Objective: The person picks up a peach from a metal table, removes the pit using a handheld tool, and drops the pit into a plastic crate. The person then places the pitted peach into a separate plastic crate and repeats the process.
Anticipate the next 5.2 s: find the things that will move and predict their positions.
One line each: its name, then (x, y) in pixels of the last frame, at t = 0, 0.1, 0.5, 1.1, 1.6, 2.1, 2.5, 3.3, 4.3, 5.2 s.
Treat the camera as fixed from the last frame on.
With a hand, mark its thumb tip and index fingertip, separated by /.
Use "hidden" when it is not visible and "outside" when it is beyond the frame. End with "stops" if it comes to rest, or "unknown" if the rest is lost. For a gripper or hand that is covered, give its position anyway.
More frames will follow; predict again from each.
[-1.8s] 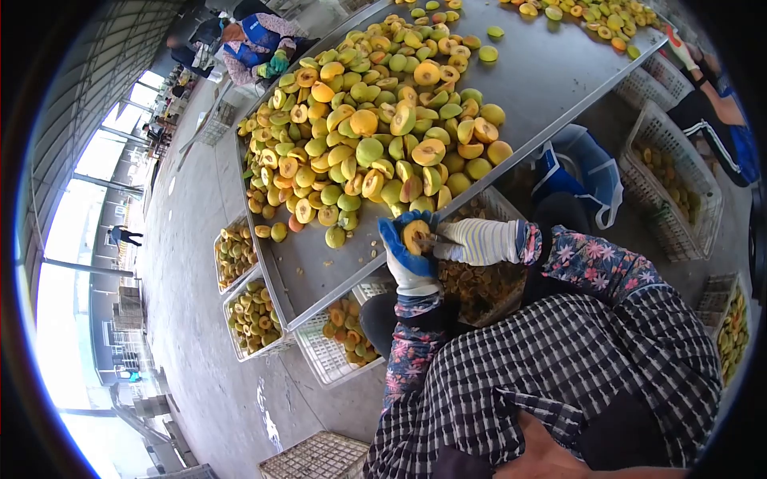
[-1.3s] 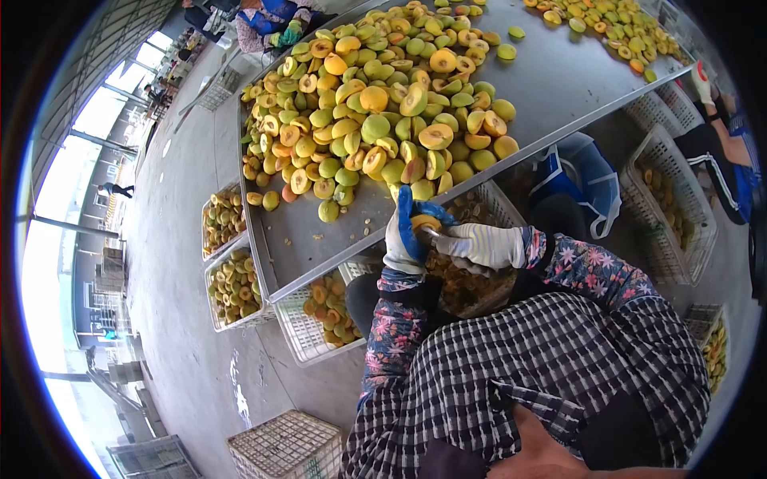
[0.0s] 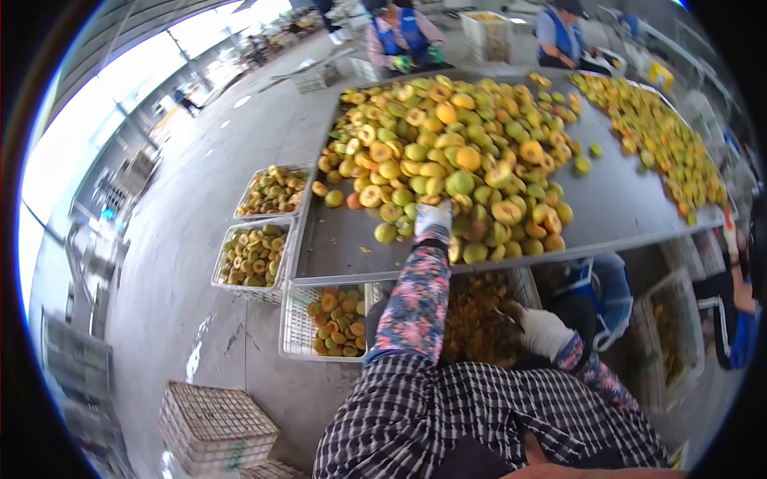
metal pitting tool: (508, 317) (507, 318) (505, 281) (497, 260) (496, 269) (488, 275) (491, 275) (514, 311) (482, 308) (481, 315)
yellow peach half: hidden (442, 207) (447, 221) (487, 248) (483, 258) (486, 258) (490, 264) hidden hidden hidden
white plastic crate of pitted peaches: (332, 319) (332, 319) (332, 319) (332, 319) (332, 319) (332, 319) (332, 319) (332, 319) (327, 344) (334, 338)
left hand: (450, 200)/(426, 202) (451, 202)/(426, 203) (441, 212)/(450, 207) (491, 242)/(486, 226) (466, 234)/(485, 232) (473, 235)/(487, 234) (487, 235)/(499, 241) (308, 279)/(310, 279) (386, 395)/(376, 381) (364, 357)/(363, 359)
right hand: (515, 328)/(507, 307) (512, 326)/(506, 309) (504, 298)/(507, 277) (494, 277)/(504, 261) (497, 283)/(504, 261) (483, 290)/(483, 282) (493, 279)/(488, 296) (524, 322)/(518, 298) (492, 319)/(481, 299) (485, 326)/(483, 305)

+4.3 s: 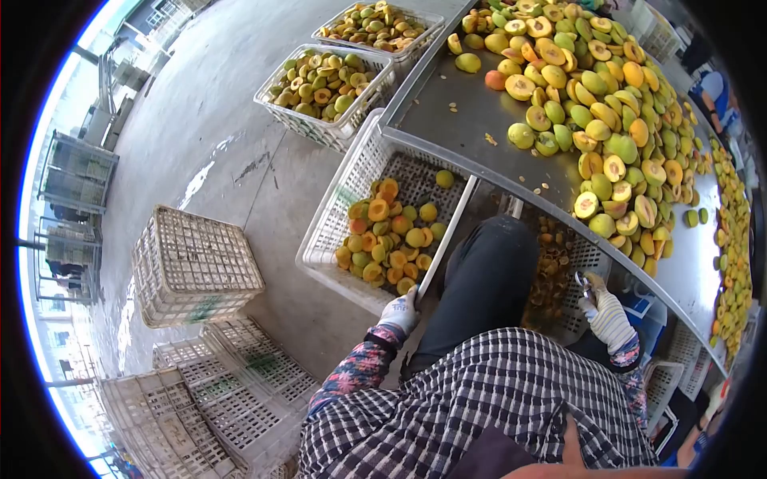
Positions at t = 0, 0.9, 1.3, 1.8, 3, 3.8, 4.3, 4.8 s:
metal pitting tool: (584, 285) (577, 289) (589, 279) (663, 278) (630, 258) (624, 254) (618, 258) (636, 269)
yellow peach half: hidden hidden hidden (664, 223) (647, 243) (625, 238) (629, 242) (641, 255)
white plastic crate of pitted peaches: (386, 222) (409, 224) stops
left hand: (420, 309)/(414, 287) (402, 247)/(399, 248) (461, 210)/(473, 200) (666, 221)/(658, 205) (657, 234)/(654, 233) (627, 214)/(632, 216) (637, 245)/(637, 228) (650, 241)/(648, 245)
right hand: (585, 302)/(588, 275) (577, 304)/(583, 280) (588, 297)/(593, 287) (656, 283)/(656, 275) (624, 271)/(635, 263) (618, 267)/(625, 264) (614, 268)/(618, 260) (635, 274)/(619, 278)

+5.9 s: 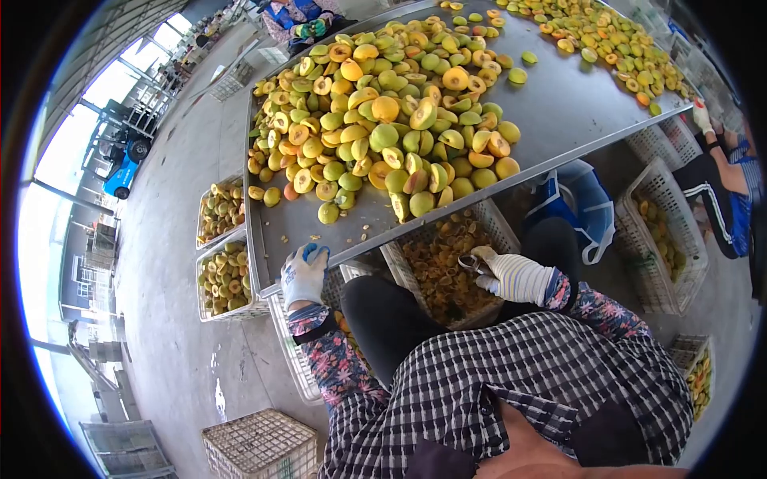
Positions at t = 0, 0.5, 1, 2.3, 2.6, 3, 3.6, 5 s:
metal pitting tool: (473, 265) (472, 252) (457, 193) (427, 241) (431, 249) (434, 252) (427, 249) (431, 244)
yellow-green peach half: hidden (413, 184) (428, 209) (415, 235) (416, 240) (422, 245) (416, 236) (422, 241)
left hand: (322, 253)/(307, 248) (424, 185)/(410, 177) (415, 232)/(400, 191) (369, 223)/(413, 209) (370, 225)/(417, 217) (381, 217)/(426, 222) (378, 221)/(410, 217) (427, 222)/(430, 215)
right hand: (481, 280)/(480, 258) (479, 268)/(476, 244) (448, 209)/(446, 198) (429, 251)/(438, 233) (433, 256)/(442, 240) (439, 263)/(444, 251) (428, 257)/(434, 247) (431, 250)/(442, 271)

